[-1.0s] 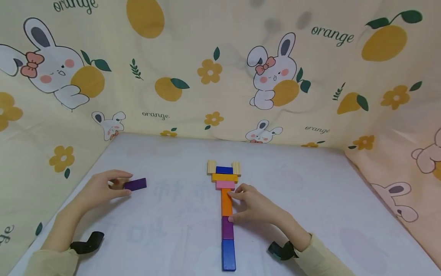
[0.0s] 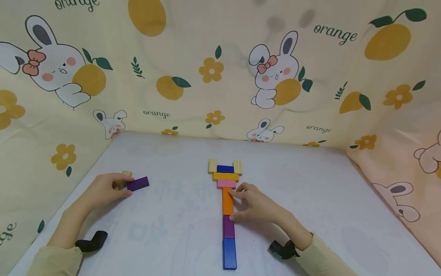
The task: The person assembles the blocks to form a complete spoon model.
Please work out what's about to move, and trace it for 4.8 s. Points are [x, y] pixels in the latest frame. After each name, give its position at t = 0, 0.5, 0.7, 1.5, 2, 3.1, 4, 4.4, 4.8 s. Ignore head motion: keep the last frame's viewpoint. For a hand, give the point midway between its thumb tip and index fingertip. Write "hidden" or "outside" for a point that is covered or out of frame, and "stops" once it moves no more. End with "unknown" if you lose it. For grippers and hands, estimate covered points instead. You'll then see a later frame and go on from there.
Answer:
purple rectangular block: [138, 184] [138, 184] [138, 183] [164, 167] [205, 164] [225, 161] stops
left hand: [138, 187] [139, 187] [138, 186] [163, 172] [205, 165] [225, 159] [221, 157] [192, 164] [152, 169]

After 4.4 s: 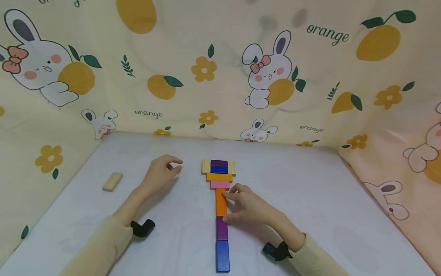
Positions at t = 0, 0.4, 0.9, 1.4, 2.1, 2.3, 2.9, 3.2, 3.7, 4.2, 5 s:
plain wooden block: [112, 182] [112, 182] [112, 182] [112, 182] [112, 181] [112, 181] [111, 182] [111, 181] [111, 181] [110, 181] [139, 167]
left hand: [185, 165] [143, 170] [123, 173] [112, 174] [118, 181] [116, 183] [115, 185] [115, 185] [114, 185] [112, 184] [138, 167]

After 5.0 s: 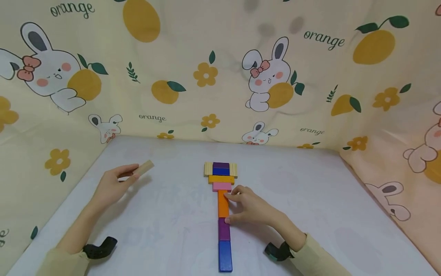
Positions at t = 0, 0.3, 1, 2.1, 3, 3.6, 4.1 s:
plain wooden block: [143, 169] [163, 165] [209, 153] [217, 158] stops
left hand: [142, 170] [163, 166] [210, 152] [217, 154] [220, 156] [219, 156] [215, 153]

